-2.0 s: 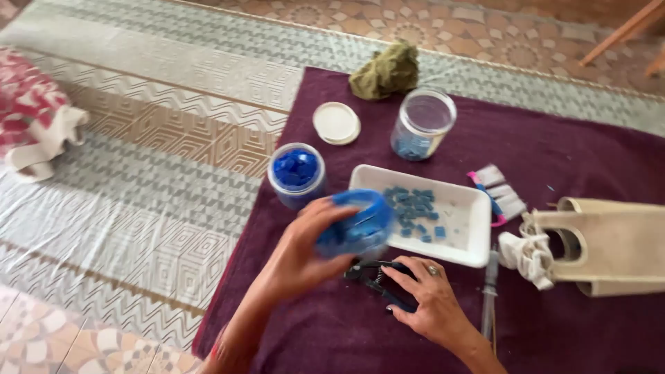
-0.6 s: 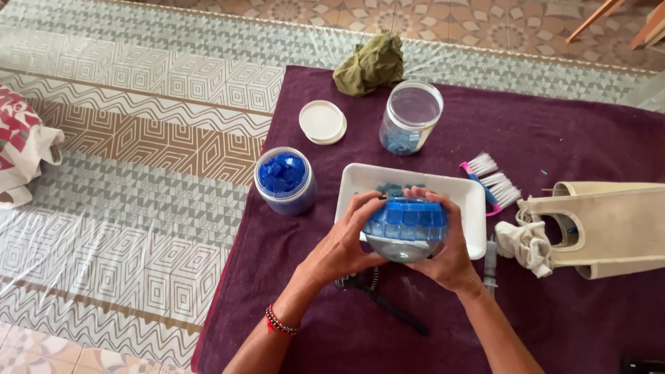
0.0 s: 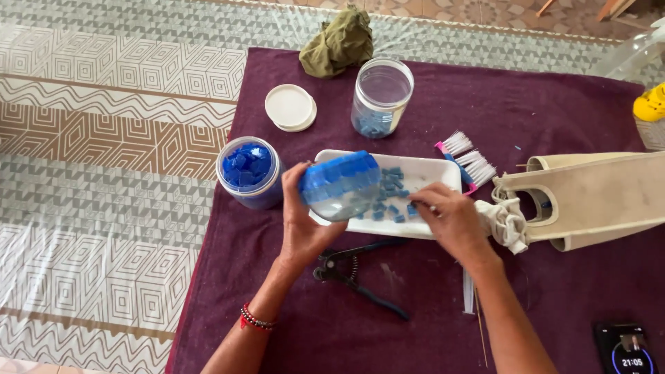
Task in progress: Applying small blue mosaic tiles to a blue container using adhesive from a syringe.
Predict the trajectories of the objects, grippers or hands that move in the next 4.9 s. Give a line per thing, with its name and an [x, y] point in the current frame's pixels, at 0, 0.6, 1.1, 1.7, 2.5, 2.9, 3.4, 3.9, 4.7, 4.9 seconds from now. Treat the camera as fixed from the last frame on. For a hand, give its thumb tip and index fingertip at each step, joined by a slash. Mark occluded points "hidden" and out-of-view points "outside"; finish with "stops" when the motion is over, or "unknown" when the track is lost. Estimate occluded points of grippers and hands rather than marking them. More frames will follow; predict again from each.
glass bowl with blue mosaic tiles: [341, 187] [355, 199] [360, 205] stops
small blue mosaic tile: [412, 210] [411, 203] [411, 196] [389, 226] [377, 223] [379, 216] [379, 217] [383, 215] [390, 270] [390, 270]
left hand: [348, 210]/[305, 163] [351, 222]/[331, 170] [352, 231]/[342, 173] [354, 234]/[341, 177] [359, 233]/[342, 177] [355, 231]/[343, 175] [354, 232]/[342, 175] [354, 232]/[343, 175] [353, 230]/[340, 174] [353, 231]/[342, 170]
right hand: [417, 206]/[408, 200] [396, 210]/[394, 206] [420, 194]/[409, 186] [377, 236]/[378, 237] [371, 233]/[368, 234] [367, 232]/[370, 233] [367, 229]/[368, 231] [373, 227]/[373, 230] [402, 210]/[403, 210] [417, 215]/[414, 211]

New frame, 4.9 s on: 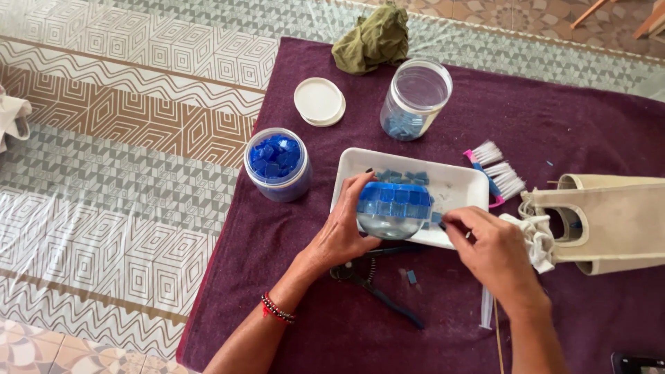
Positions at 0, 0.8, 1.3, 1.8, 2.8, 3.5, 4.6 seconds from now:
clear plastic syringe: [486, 299] [480, 288] [501, 205] [467, 217] [457, 218] stops
left hand: [377, 234]/[373, 171] [394, 243]/[390, 187] [407, 260]/[392, 187] [394, 236]/[391, 230] [379, 233]/[384, 234] stops
right hand: [447, 224]/[445, 219] [486, 289]/[468, 273] [501, 198]/[501, 188] [461, 211]/[467, 202] [454, 216]/[458, 204] [455, 214]/[461, 203] [457, 212]/[461, 199]

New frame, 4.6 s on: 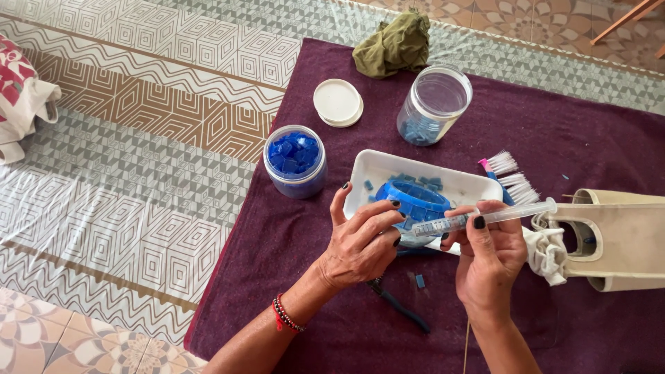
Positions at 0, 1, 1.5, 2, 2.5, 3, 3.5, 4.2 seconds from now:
clear plastic syringe: [478, 218] [481, 217] [519, 210] [514, 222] [499, 227] [497, 228] [492, 228] [525, 219]
left hand: [391, 234]/[396, 238] [389, 235]/[394, 238] [381, 228]/[386, 228] [350, 229]/[349, 230] [344, 222]/[340, 234] [338, 211]/[343, 216] [339, 212]/[344, 215] [403, 267]/[416, 202]
right hand: [473, 219]/[478, 207] [479, 216]/[486, 205] [519, 205]/[523, 196] [504, 219]/[513, 211] [482, 225]/[490, 217] [480, 225]/[488, 218] [476, 224]/[484, 219] [522, 214]/[524, 206]

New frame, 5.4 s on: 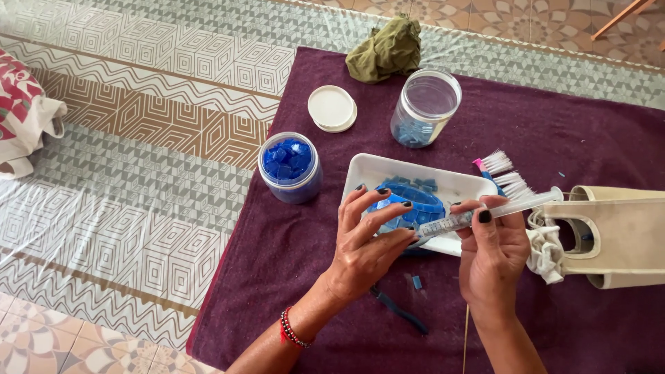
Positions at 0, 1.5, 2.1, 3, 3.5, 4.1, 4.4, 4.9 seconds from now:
clear plastic syringe: [484, 214] [484, 215] [484, 218] [500, 215] [490, 218] stops
left hand: [415, 235]/[409, 235] [408, 233]/[407, 239] [406, 230]/[402, 236] [381, 224]/[385, 229] [351, 203]/[351, 205] [351, 210]/[350, 206] [349, 209]/[350, 206] [337, 209]/[350, 198]
right hand: [481, 212]/[484, 201] [479, 214]/[484, 201] [477, 219]/[484, 206] [492, 215]/[503, 202] [481, 218]/[491, 205] [474, 222]/[483, 209] stops

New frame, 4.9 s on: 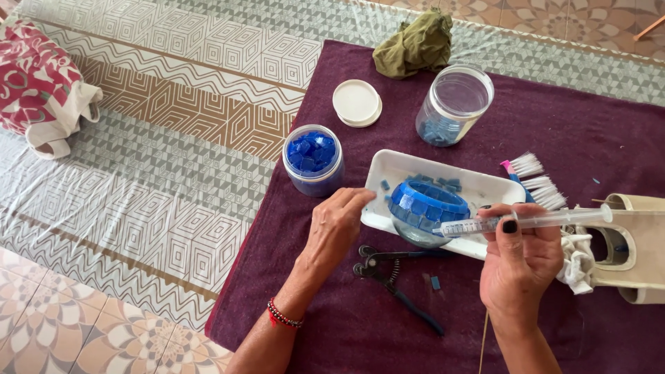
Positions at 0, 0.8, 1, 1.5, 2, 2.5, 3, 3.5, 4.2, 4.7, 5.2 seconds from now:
clear plastic syringe: [517, 222] [550, 238] [547, 256] [565, 254] [521, 230] [498, 227] [483, 231] [481, 230] [485, 229] [486, 229] [490, 228]
left hand: [359, 203]/[373, 193] [413, 246]/[425, 186] [409, 245]/[425, 187] [431, 242]/[409, 184] [429, 238]/[400, 183] [430, 239]/[397, 184] [429, 240]/[399, 186] stops
right hand: [504, 222]/[516, 209] [547, 244]/[529, 239] [656, 313]/[534, 268] outside/[580, 258] [634, 261]/[532, 234] [559, 231]/[518, 224] [522, 235]/[494, 231] [518, 234]/[492, 226] [523, 232]/[501, 225] [524, 233]/[501, 225] [528, 229]/[507, 225]

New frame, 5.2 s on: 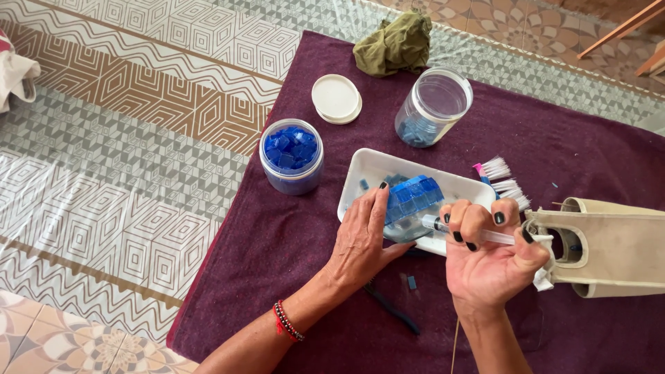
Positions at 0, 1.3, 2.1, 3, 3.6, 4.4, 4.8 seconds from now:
clear plastic syringe: [482, 234] [491, 229] [492, 230] [488, 222] [488, 218] [493, 224] [499, 229]
right hand: [521, 235]/[497, 230] [531, 229]/[510, 231] [537, 232]/[514, 230] [534, 216]/[510, 217] [532, 209]/[513, 207] [540, 224]/[515, 224] [551, 235]/[520, 228]

